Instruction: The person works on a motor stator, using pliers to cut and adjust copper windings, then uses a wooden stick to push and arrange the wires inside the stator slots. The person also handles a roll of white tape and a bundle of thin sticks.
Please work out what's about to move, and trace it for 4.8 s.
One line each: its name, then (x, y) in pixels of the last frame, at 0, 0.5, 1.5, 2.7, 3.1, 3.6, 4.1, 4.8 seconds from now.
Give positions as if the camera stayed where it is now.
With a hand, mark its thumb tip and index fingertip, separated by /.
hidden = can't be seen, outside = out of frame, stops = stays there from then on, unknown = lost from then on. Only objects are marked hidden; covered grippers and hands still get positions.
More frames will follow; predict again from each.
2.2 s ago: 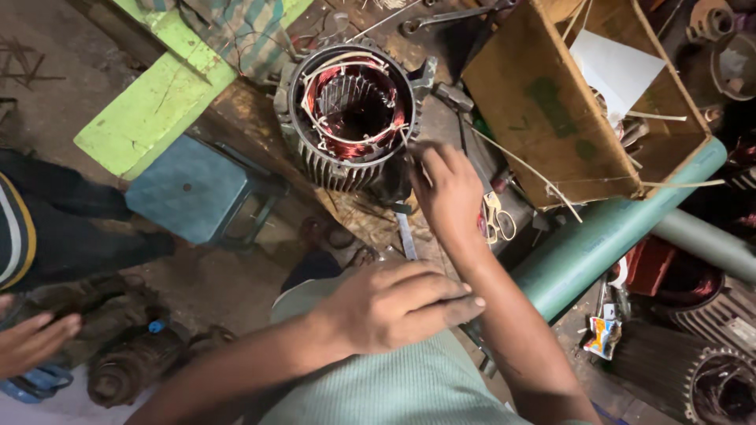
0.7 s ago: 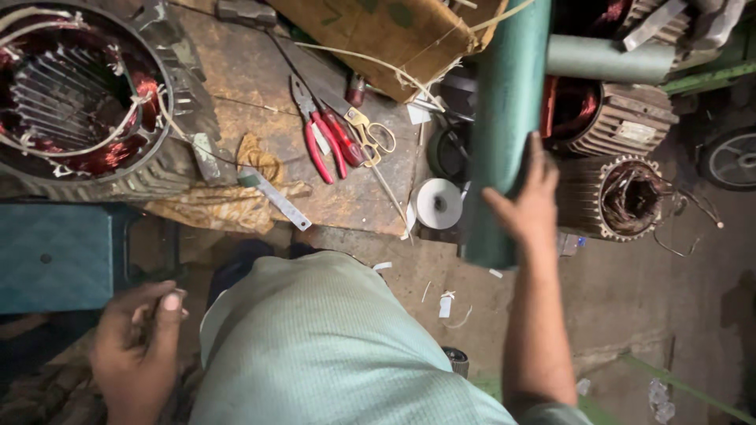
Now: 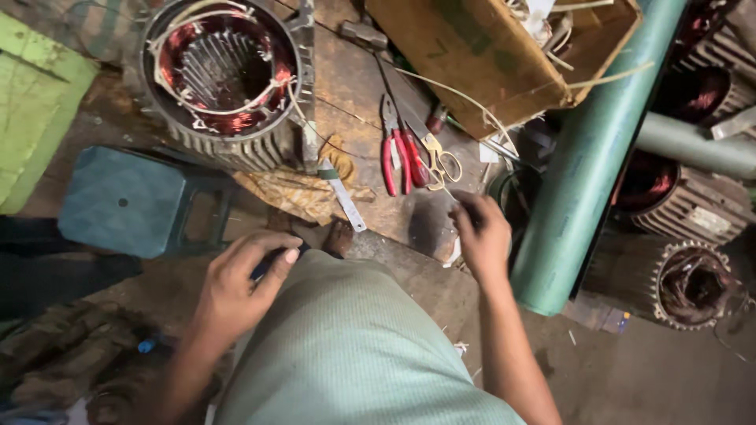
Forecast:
brass-handled scissors: (430, 146) (430, 146) (430, 146) (455, 213) (421, 244) (436, 205) (444, 183) (444, 183)
short cream insulation sleeve: hidden (322, 197) (338, 240) (414, 187) (401, 197) (400, 190) (418, 192) (454, 196)
long cream insulation sleeve: (450, 194) (361, 208) (350, 247) (483, 165) (475, 165) (462, 162) (469, 174) (469, 174)
left hand: (292, 253)/(290, 240) (293, 181)/(260, 164) (309, 243)/(320, 224) (406, 191)/(403, 178) (406, 198)/(394, 181) (388, 194)/(378, 178) (407, 272)/(412, 262) (175, 187)/(181, 193)
right hand: (458, 210)/(456, 198) (380, 221)/(377, 208) (348, 260)/(354, 235) (448, 217)/(453, 212) (418, 268)/(427, 274) (431, 227)/(441, 234) (408, 224)/(397, 227) (449, 210)/(442, 207)

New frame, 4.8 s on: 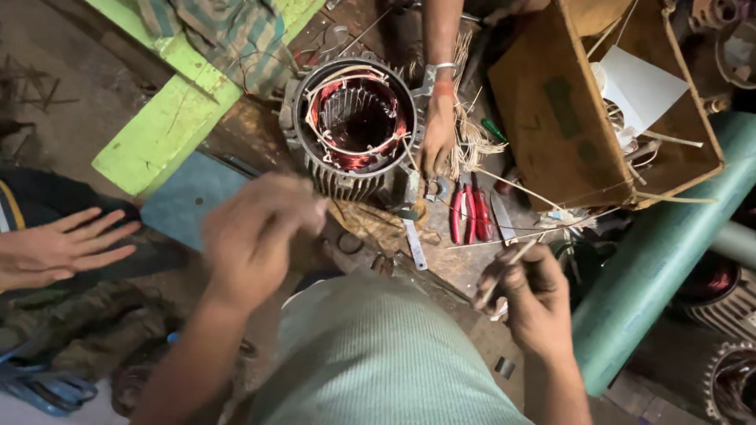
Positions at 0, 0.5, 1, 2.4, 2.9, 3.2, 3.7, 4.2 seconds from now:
short cream insulation sleeve: (517, 254) (470, 227) (490, 200) (470, 225) (464, 230) (468, 246) (474, 257) (475, 260)
copper lead wire: hidden (388, 237) (380, 237) (379, 271) (374, 274) (368, 277) stops
left hand: (300, 204)/(306, 211) (364, 250)/(368, 238) (332, 260)/(340, 247) (329, 295)/(334, 270) (327, 291)/(327, 271) (326, 291)/(326, 271) (325, 289)/(328, 269) (323, 284)/(328, 263)
right hand: (511, 267)/(503, 263) (435, 239)/(442, 227) (452, 218)/(458, 201) (458, 237)/(451, 223) (453, 246)/(447, 232) (455, 259)/(448, 245) (458, 271)/(452, 254) (453, 277)/(449, 262)

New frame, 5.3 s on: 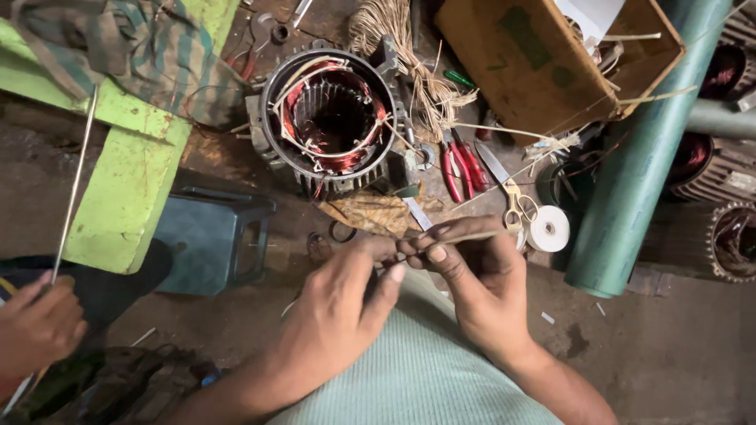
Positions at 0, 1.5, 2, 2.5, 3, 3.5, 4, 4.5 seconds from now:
short cream insulation sleeve: (470, 237) (465, 244) (475, 228) (459, 276) (405, 253) (348, 229) (293, 168) (298, 175)
copper lead wire: (402, 259) (412, 266) (401, 266) (404, 274) (404, 299) (405, 324) (439, 276) (463, 244)
left hand: (399, 273)/(387, 250) (407, 280)/(402, 258) (384, 286)/(377, 260) (393, 295)/(384, 276) (393, 314)/(402, 290) (370, 258)/(381, 247) (255, 191)/(253, 195) (385, 250)/(377, 244)
right hand: (441, 252)/(447, 237) (436, 264)/(443, 246) (434, 252)/(436, 239) (418, 284)/(422, 285) (436, 357)/(438, 337) (501, 414)/(489, 396) (496, 279)/(476, 235) (458, 127)/(456, 109)

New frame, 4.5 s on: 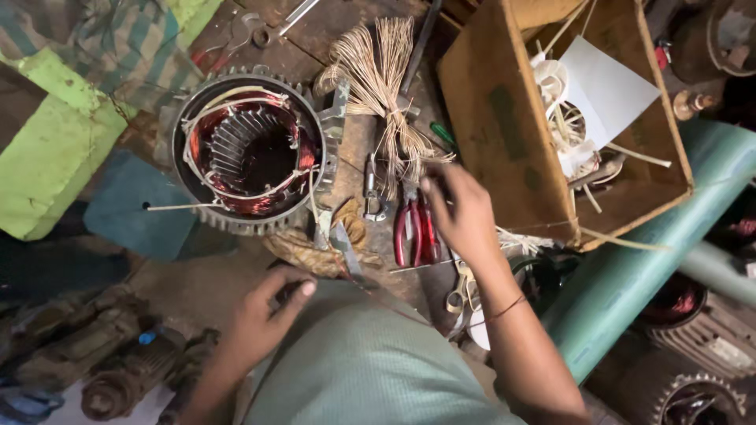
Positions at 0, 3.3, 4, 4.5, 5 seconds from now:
green insulation paper roll: (644, 254) (588, 236) (616, 260) (625, 281) (625, 281)
cardboard box of scraps: (561, 124) (440, 91) (527, 167) (540, 171) (540, 171)
left hand: (310, 288)/(307, 277) (307, 95)/(316, 78) (459, 220)/(476, 201) (394, 133)/(429, 105) (145, 217)/(119, 205)
right hand: (427, 185)/(431, 165) (515, 300)/(595, 271) (546, 312)/(616, 280) (660, 305)/(687, 280) (388, 217)/(386, 195)

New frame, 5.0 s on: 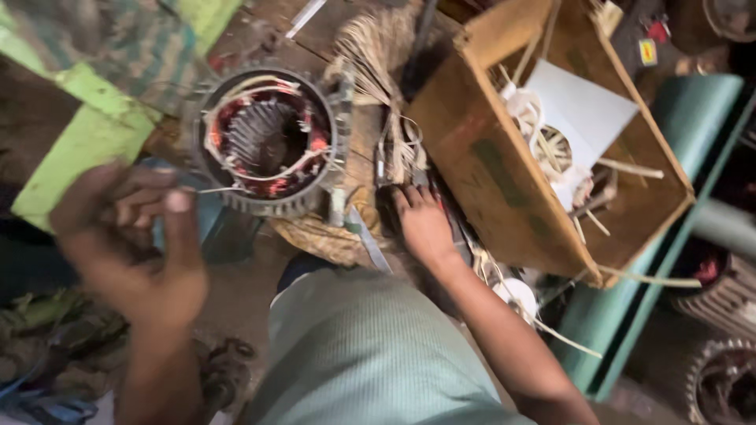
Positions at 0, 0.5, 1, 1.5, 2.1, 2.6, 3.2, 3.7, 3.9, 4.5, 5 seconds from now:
metal micrometer: (384, 171) (378, 179) (457, 216) (443, 217) (446, 207) (414, 174) (432, 183) (417, 165) stops
bundle of beige strings: (384, 89) (384, 89) (387, 91) (382, 88) (382, 100) (378, 108) (369, 104) (374, 108) (374, 107) (381, 112) (377, 114)
left hand: (173, 200)/(150, 188) (344, 106)/(345, 89) (392, 121)/(393, 119) (426, 145)/(422, 149) (413, 155)/(414, 154) (401, 184)/(391, 176) (403, 175)/(396, 171) (395, 189)/(388, 179) (398, 191)/(390, 178) (404, 194)/(398, 178) (404, 194)/(400, 178)
right hand: (401, 210)/(397, 189) (398, 220)/(397, 190) (461, 270)/(452, 236) (441, 224)/(434, 217) (461, 214)/(453, 205) (446, 202)/(428, 195) (460, 229)/(455, 214) (451, 228)/(447, 210) (452, 229)/(448, 211) (462, 228)/(459, 209) (465, 233)/(459, 209)

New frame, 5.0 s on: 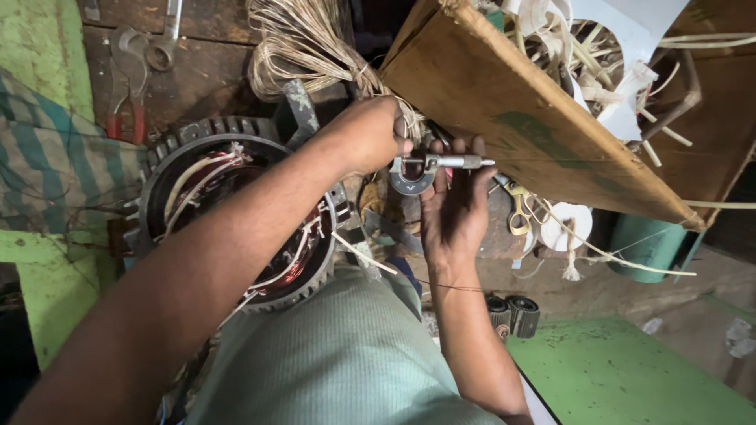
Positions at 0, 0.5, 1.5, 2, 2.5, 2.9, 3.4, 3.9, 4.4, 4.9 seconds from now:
short cream insulation sleeve: (236, 309) (236, 309) (236, 309) (236, 309) (236, 309) (236, 309) (236, 309) (236, 309) (236, 309) (239, 287)
metal micrometer: (430, 168) (426, 170) (444, 212) (458, 227) (456, 257) (551, 271) (683, 118) hidden hidden hidden
bundle of beige strings: (337, 65) (338, 67) (339, 51) (368, 64) (231, 1) (161, 40) stops
flat steel blade with green grip: (394, 231) (394, 231) (394, 231) (394, 231) (394, 231) (394, 231) (394, 231) (394, 231) (394, 231) (391, 189)
left hand: (408, 148)/(395, 129) (398, 175)/(393, 135) (407, 157)/(399, 102) (352, 81)/(383, 25) outside (151, 64)/(152, 32) unknown
right hand: (494, 171)/(475, 139) (485, 174)/(465, 150) (484, 186)/(468, 172) (478, 209)/(470, 195) (468, 241)/(467, 214) (570, 272)/(563, 235) (678, 103)/(706, 76) (696, 26)/(707, 21) (690, 123)/(697, 98) (412, 195)/(411, 165)

